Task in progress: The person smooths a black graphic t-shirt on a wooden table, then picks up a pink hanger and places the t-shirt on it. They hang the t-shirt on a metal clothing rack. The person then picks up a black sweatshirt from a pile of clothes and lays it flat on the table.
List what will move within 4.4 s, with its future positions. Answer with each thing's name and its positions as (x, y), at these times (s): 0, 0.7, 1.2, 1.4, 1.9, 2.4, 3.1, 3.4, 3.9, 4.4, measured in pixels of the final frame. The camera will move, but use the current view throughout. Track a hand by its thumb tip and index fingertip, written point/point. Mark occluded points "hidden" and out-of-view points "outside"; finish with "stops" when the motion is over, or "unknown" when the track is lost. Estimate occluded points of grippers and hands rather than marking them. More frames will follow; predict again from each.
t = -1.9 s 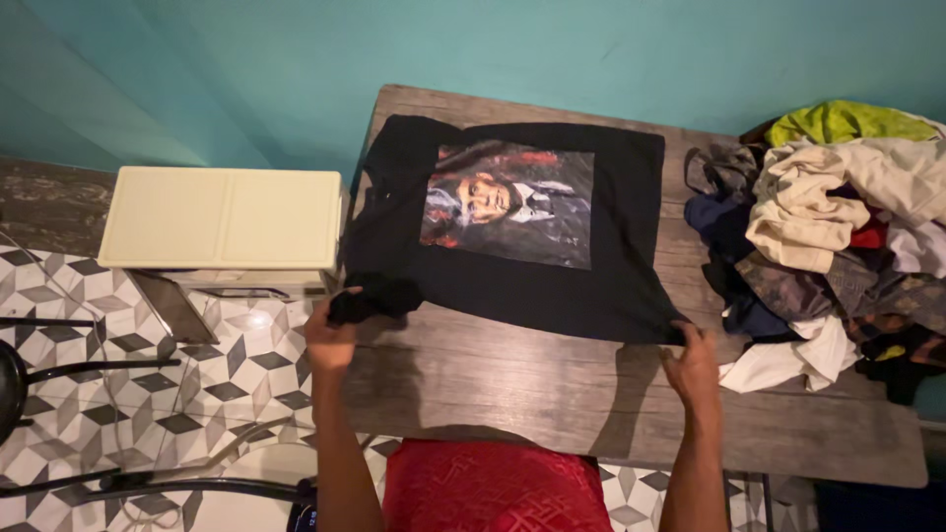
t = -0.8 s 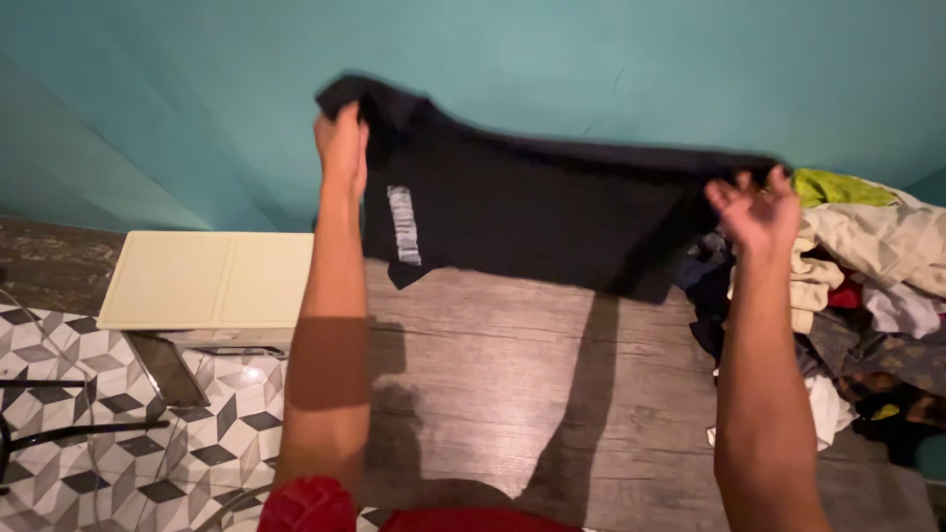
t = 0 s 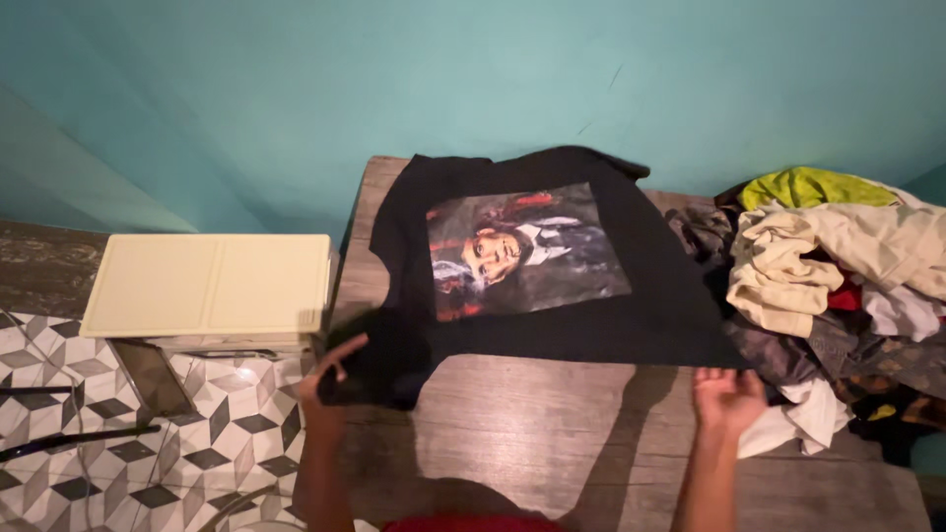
black t-shirt with portrait print: (525, 259) (519, 274) (515, 279) (515, 279) (515, 281) (514, 284) (513, 279) (509, 281) stops
left hand: (356, 379)/(354, 362) (347, 351)/(352, 354) (346, 375)/(346, 383) (379, 384)/(374, 377) (364, 383)/(348, 371) (370, 397)/(341, 391) (376, 313)/(361, 316) (356, 305)/(342, 302) (351, 292)/(341, 295) (416, 325)/(397, 308)
right hand: (755, 363)/(745, 342) (701, 387)/(731, 371) (688, 398)/(682, 391) (661, 393)/(657, 386) (680, 404)/(673, 400) (650, 402)/(685, 391) (561, 399)/(569, 380) (563, 394)/(570, 381) (567, 386)/(576, 384) (595, 369)/(605, 354)

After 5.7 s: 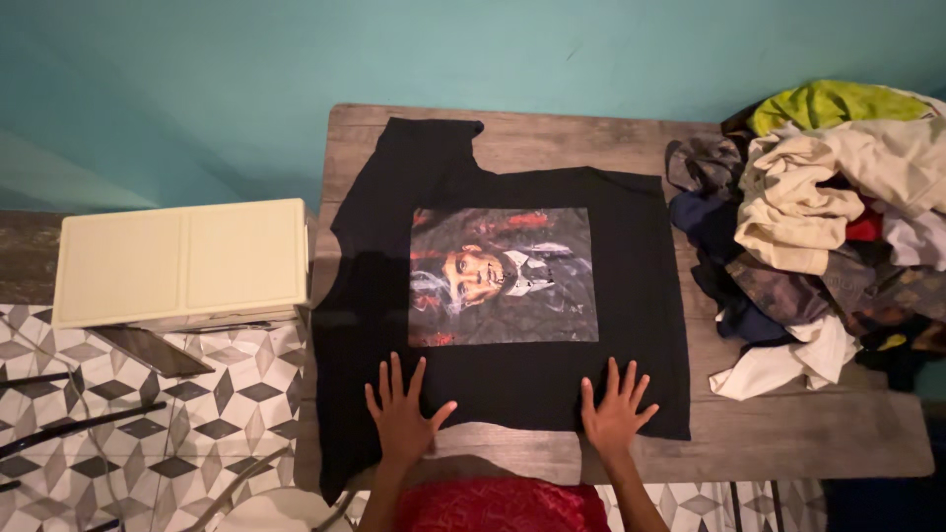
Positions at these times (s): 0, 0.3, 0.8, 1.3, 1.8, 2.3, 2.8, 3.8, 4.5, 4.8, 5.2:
black t-shirt with portrait print: (501, 282) (498, 281) (501, 278) (500, 274) (493, 281) (491, 268) (492, 267) (495, 284) (504, 278) (490, 257) (487, 251)
left hand: (453, 399)/(419, 358) (467, 345)/(441, 310) (439, 246)/(413, 218) (495, 246)/(482, 214) (384, 184)/(345, 165) (359, 156)/(350, 150) (358, 149)/(347, 149) (473, 274)/(465, 240) (475, 220)/(460, 191) (458, 188)/(442, 161) (492, 186)/(468, 161)
right hand: (585, 383)/(614, 361) (554, 323)/(576, 297) (597, 254)/(610, 227) (611, 191)/(625, 168) (621, 191)/(623, 176) (633, 187)/(638, 184) (650, 165)/(655, 163) (647, 184)/(656, 181) (593, 251)/(612, 235) (587, 237)/(608, 210) (586, 229)/(603, 204)

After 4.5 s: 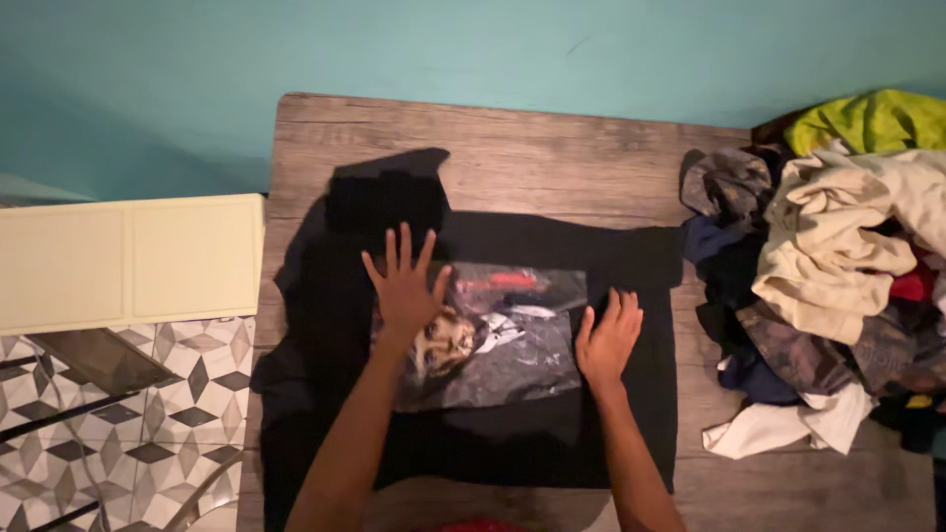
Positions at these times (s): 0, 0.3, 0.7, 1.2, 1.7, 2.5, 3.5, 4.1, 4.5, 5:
black t-shirt with portrait print: (480, 338) (466, 309) (462, 303) (465, 293) (465, 295) (469, 294) (471, 298) (466, 301) (471, 307) (463, 316)
left hand: (447, 269)/(430, 232) (429, 224)/(409, 190) (470, 226)/(440, 192) (523, 186)/(523, 166) (532, 174)/(529, 161) (533, 162)/(531, 148) (501, 332)/(484, 294) (499, 339)/(484, 304) (489, 362)/(480, 328) (482, 401)/(471, 364)
right hand: (590, 309)/(614, 290) (583, 291)/(612, 258) (582, 284)/(606, 252) (663, 179)/(680, 183) (644, 187)/(653, 198) (663, 156)/(675, 135) (624, 288)/(656, 271) (651, 314)/(672, 306) (689, 331)/(700, 319) (671, 348)/(676, 342)

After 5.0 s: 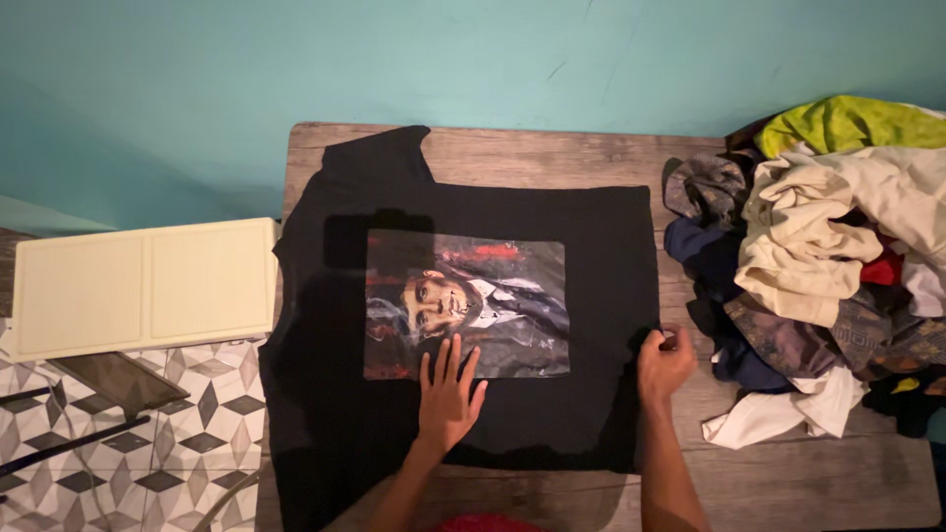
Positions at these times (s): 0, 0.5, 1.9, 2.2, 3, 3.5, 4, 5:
black t-shirt with portrait print: (466, 312) (468, 313) (461, 316) (454, 320) (453, 335) (457, 345) (452, 338) (448, 330)
left hand: (485, 384)/(474, 349) (501, 462)/(505, 445) (365, 385)/(332, 357) (362, 396)/(329, 368) (348, 199)/(323, 187) (374, 173)/(356, 172) (353, 152)/(346, 146) (360, 168)/(355, 154)
right hand: (658, 333)/(663, 328) (637, 337)/(659, 330) (424, 261)/(420, 231) (410, 269)/(407, 237) (421, 197)/(423, 179) (420, 177)/(426, 177) (433, 167)/(435, 169) (390, 201)/(381, 185)

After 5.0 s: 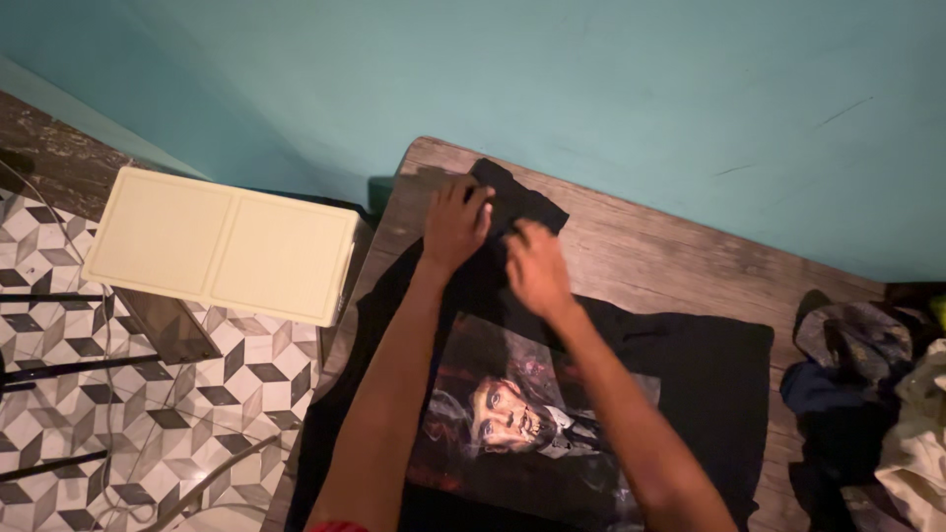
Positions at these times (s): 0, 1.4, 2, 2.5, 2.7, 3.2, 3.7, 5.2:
black t-shirt with portrait print: (532, 421) (534, 415) (534, 415) (534, 415) (534, 415) (534, 415) (538, 411) (558, 382)
left hand: (488, 210)/(487, 191) (454, 304)/(440, 269) (457, 288)/(446, 253) (395, 467)/(370, 431) (357, 503)/(322, 476) outside/(275, 525) outside outside
right hand: (513, 260)/(508, 238) (458, 248)/(466, 208) (472, 232)/(486, 192) (463, 353)/(467, 309) (486, 396)/(499, 355) outside/(410, 507) outside outside

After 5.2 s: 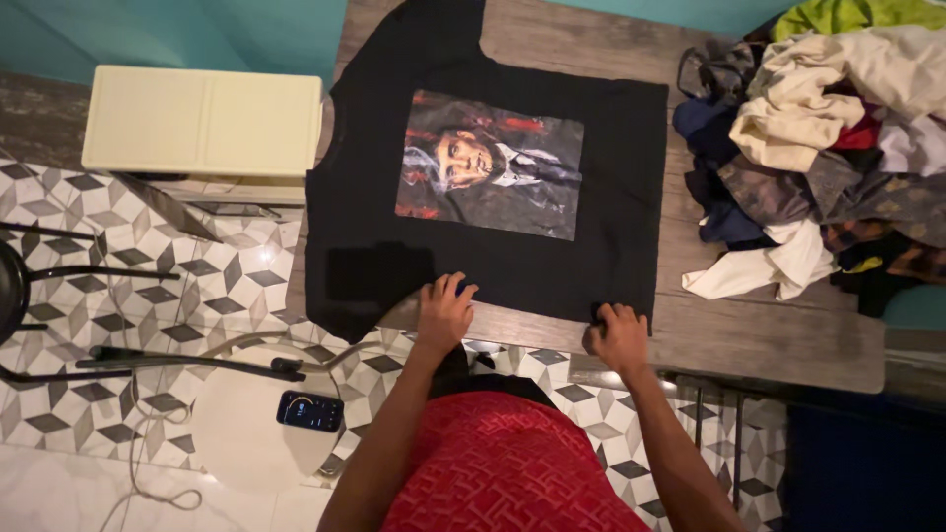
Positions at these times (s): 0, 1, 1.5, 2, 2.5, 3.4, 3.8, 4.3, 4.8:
black t-shirt with portrait print: (488, 171) (485, 178) (495, 177) (473, 187) (456, 185) (460, 172) (464, 163) (475, 170) (453, 181)
left hand: (473, 309)/(475, 287) (471, 311)/(472, 304) (530, 284)/(532, 275) (615, 197)/(619, 192) (647, 180)/(653, 184) (670, 161)/(671, 160) (671, 155)/(673, 154) (673, 121)/(682, 121) (661, 124)/(668, 128)
right hand: (596, 329)/(601, 315) (653, 285)/(664, 292) (653, 290)/(660, 298) (659, 289)/(659, 299) (654, 294)/(652, 302) (664, 293)/(663, 306) (668, 286)/(673, 290) (655, 268)/(669, 245) (641, 239)/(661, 215)

